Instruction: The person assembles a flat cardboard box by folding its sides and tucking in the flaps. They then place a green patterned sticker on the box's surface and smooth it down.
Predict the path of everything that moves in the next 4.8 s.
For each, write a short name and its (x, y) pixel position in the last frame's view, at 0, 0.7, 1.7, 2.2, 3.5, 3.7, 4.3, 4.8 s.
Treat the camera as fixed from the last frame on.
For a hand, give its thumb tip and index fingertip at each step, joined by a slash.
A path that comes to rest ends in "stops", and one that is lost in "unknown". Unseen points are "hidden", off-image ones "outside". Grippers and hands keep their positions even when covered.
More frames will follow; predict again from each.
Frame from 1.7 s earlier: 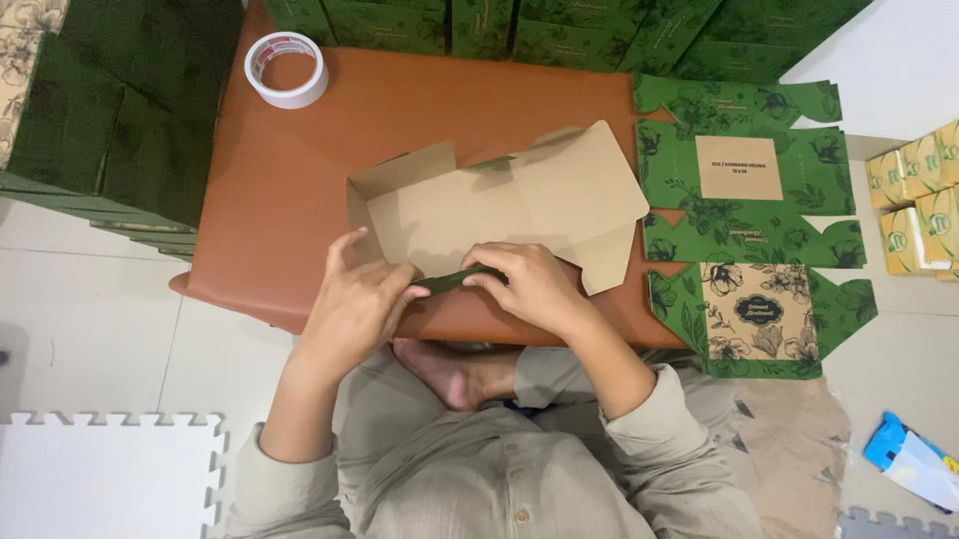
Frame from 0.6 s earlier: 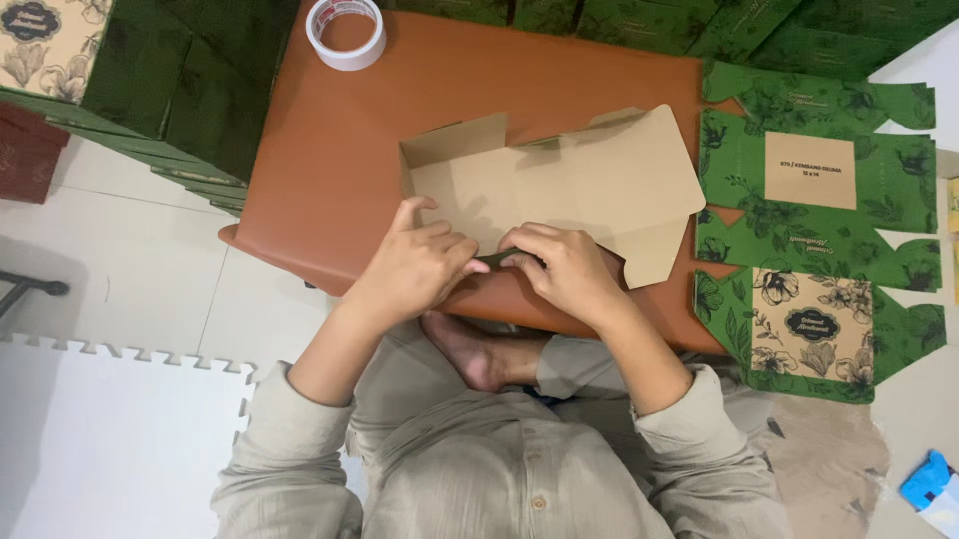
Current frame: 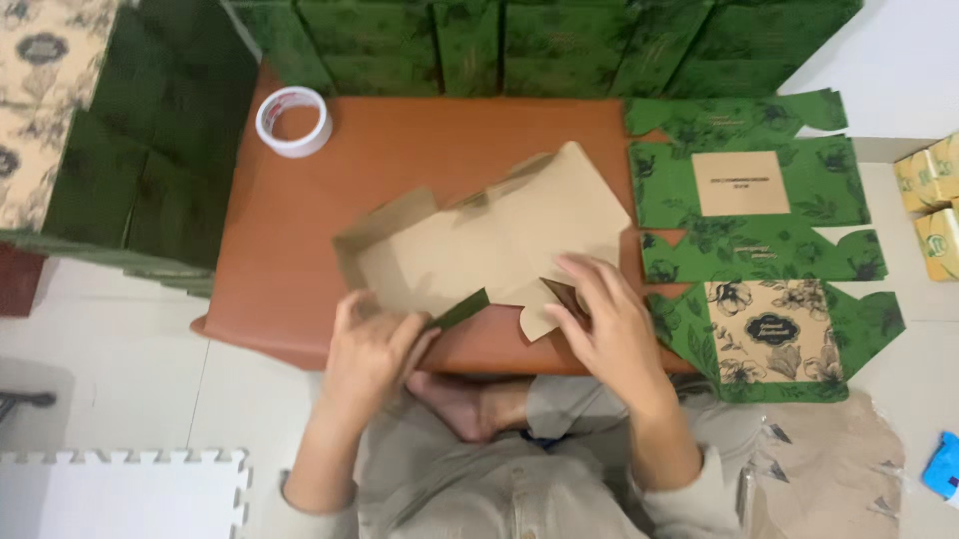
green and brown cardboard box with lid: (479, 247) (527, 232) (500, 247) (495, 264) (505, 260) (503, 257) (530, 235) (552, 196)
left hand: (433, 329)/(424, 322) (510, 218)/(445, 181) (407, 263)/(403, 270) (419, 275)/(413, 281) (417, 262)/(432, 228) (415, 258)/(411, 211) (373, 252)/(369, 223) (520, 305)/(514, 287)
right hand: (544, 306)/(552, 259) (584, 257)/(578, 233) (572, 269)/(576, 234) (565, 269)/(566, 249) (565, 277)/(558, 277) (567, 276)/(562, 277) (589, 290)/(564, 280) (562, 274)/(552, 264)

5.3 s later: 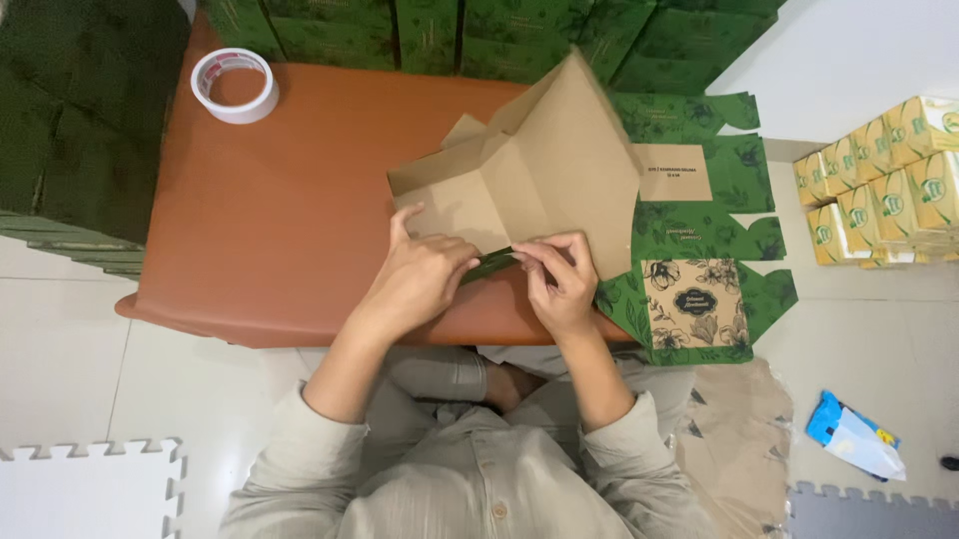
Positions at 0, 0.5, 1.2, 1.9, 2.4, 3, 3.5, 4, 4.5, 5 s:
green and brown cardboard box with lid: (517, 183) (519, 189) (510, 189) (512, 191) (505, 194) (503, 191) (503, 194) (497, 193) (478, 203) (425, 224)
left hand: (472, 262)/(471, 263) (473, 260)/(471, 267) (474, 264)/(481, 263) (475, 271)/(487, 277) (486, 270)/(476, 288) (490, 269)/(493, 284) (495, 270)/(490, 288) (486, 277)/(486, 290) (488, 274)/(481, 299) (474, 285)/(483, 278)
right hand: (522, 246)/(514, 245) (526, 251)/(519, 253) (523, 273)/(517, 269) (516, 265)/(508, 268) (523, 268)/(509, 270) (520, 266)/(507, 268) (516, 268)/(505, 272) (516, 265)/(500, 274) (495, 289)/(493, 271) (506, 309)/(500, 245)

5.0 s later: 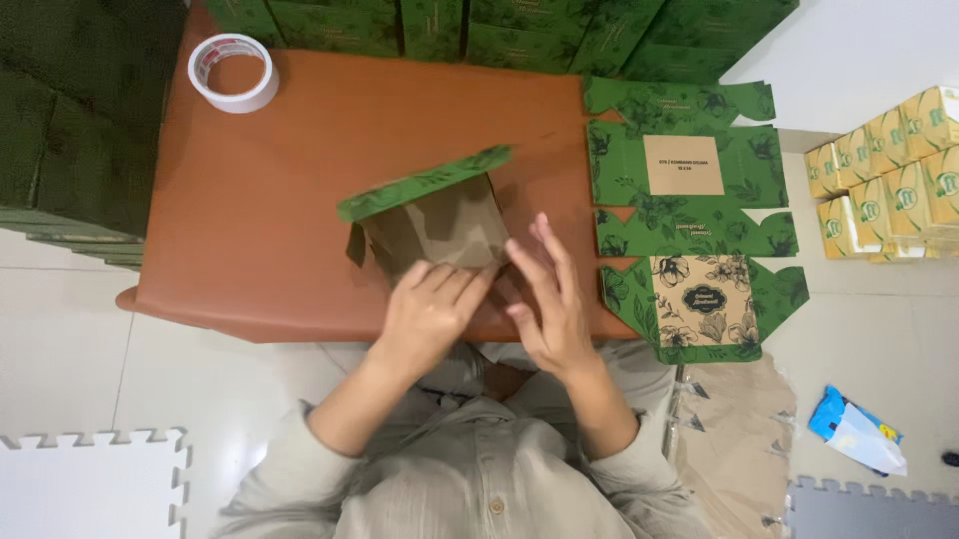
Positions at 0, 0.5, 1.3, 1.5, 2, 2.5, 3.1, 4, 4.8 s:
green and brown cardboard box with lid: (430, 222) (441, 186) (440, 190) (437, 184) (432, 181) (430, 181) (433, 181) (432, 181) (432, 172)
left hand: (480, 284)/(490, 277) (403, 243)/(433, 225) (399, 268)/(404, 275) (398, 260)/(397, 272) (397, 259)/(392, 277) (402, 253)/(402, 263) (408, 255)/(407, 269) (406, 250)/(405, 269) (429, 241)/(431, 254)
right hand: (513, 311)/(508, 244) (476, 287)/(475, 247) (461, 278)/(466, 276) (450, 278)/(458, 273) (444, 273)/(458, 274) (434, 268)/(450, 266) (437, 277)/(444, 267) (451, 266)/(449, 259) (460, 272)/(455, 262)

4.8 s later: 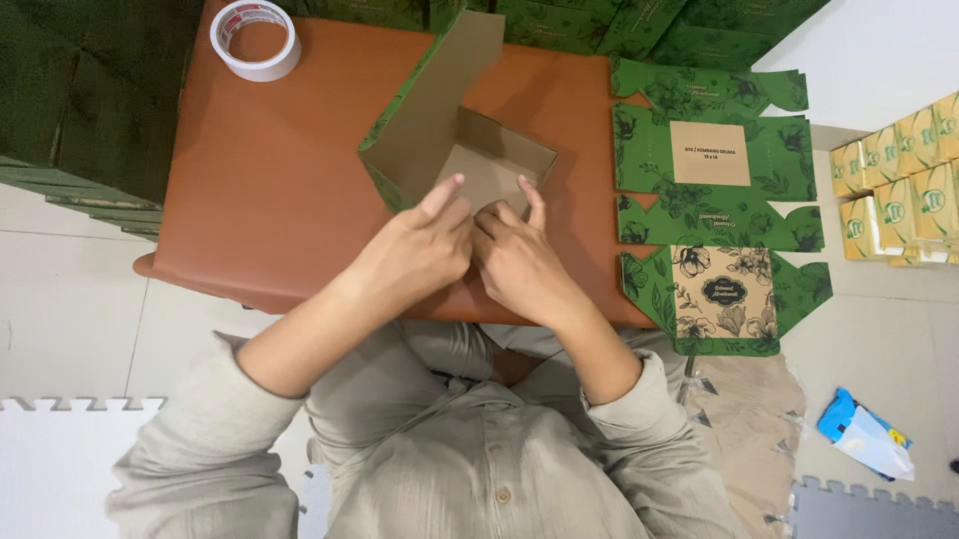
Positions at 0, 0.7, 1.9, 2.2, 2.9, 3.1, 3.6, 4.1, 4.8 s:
green and brown cardboard box with lid: (457, 150) (442, 155) (449, 168) (443, 163) (439, 165) stops
left hand: (453, 220)/(453, 233) (452, 225)/(445, 236) (397, 245)/(395, 242) (398, 239)/(400, 248) (401, 243)/(397, 254) (405, 244)/(397, 254) (398, 247)/(392, 258) (395, 246)/(394, 261) (379, 251)/(394, 248)
right hand: (480, 253)/(475, 243) (459, 257)/(446, 239) (437, 261)/(445, 256) (441, 257)/(445, 257) (432, 254)/(451, 265) (434, 252)/(451, 265) (457, 264)/(461, 254) (448, 265)/(455, 265) (445, 255)/(444, 244)

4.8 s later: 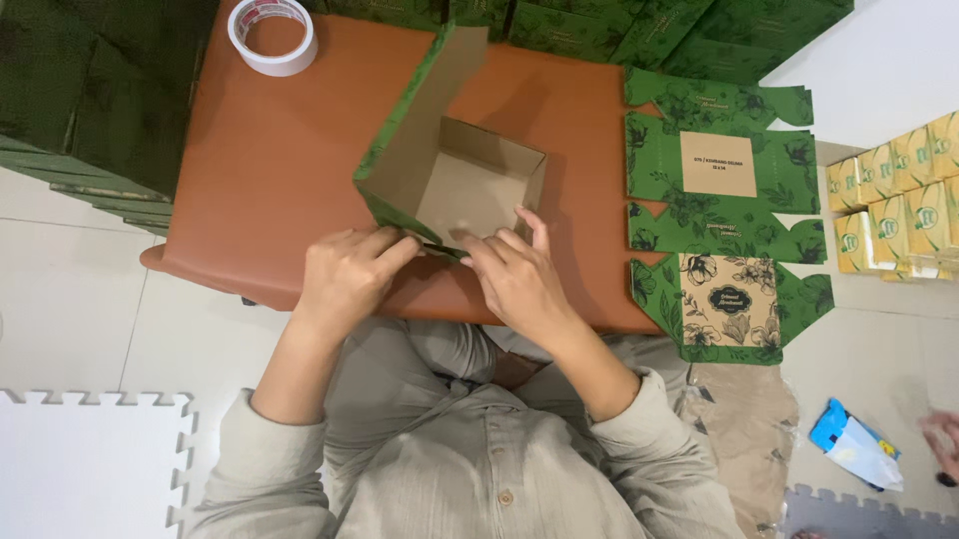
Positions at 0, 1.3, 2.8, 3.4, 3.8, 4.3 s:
green and brown cardboard box with lid: (453, 168) (453, 163) (454, 182) stops
left hand: (393, 248)/(408, 247) (422, 249)/(437, 242) (398, 246)/(396, 247) (382, 254)/(385, 243) (394, 240)/(383, 217) (395, 227)/(391, 207)
right hand: (461, 255)/(460, 244) (459, 256)/(455, 245) (453, 252)/(448, 248) (432, 255)/(442, 252) (441, 266)/(438, 229) (432, 253)/(429, 244)

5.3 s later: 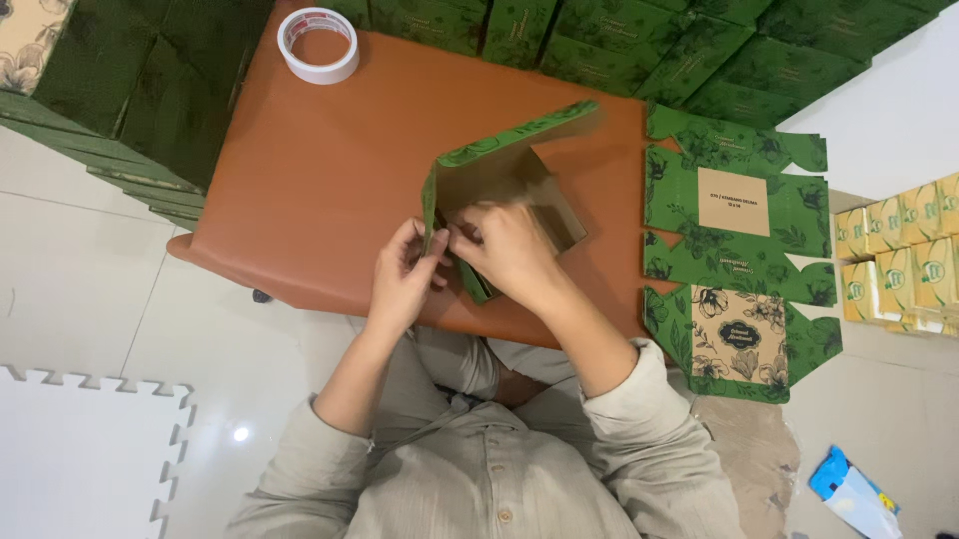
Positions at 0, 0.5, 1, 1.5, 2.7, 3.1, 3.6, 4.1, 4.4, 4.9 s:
green and brown cardboard box with lid: (502, 195) (498, 190) (500, 187) (502, 222) (505, 197) (511, 199) (510, 190) (514, 183) (542, 183) (507, 172)
left hand: (446, 233)/(442, 246) (423, 242)/(395, 225) (447, 211)/(421, 222) (459, 243)/(443, 166) (410, 210)/(409, 205) (407, 220)/(412, 210) (402, 219)/(407, 218) (424, 217)/(407, 205) (445, 251)/(455, 239) (474, 231)/(477, 223)
right hand: (452, 235)/(458, 234) (470, 232)/(477, 225) (571, 145)/(584, 144) (559, 236)/(546, 169) (634, 160)/(633, 125) (443, 181)/(429, 185) (440, 178)/(444, 190) (452, 200)/(422, 179) (484, 276)/(484, 257) (544, 237)/(535, 234)

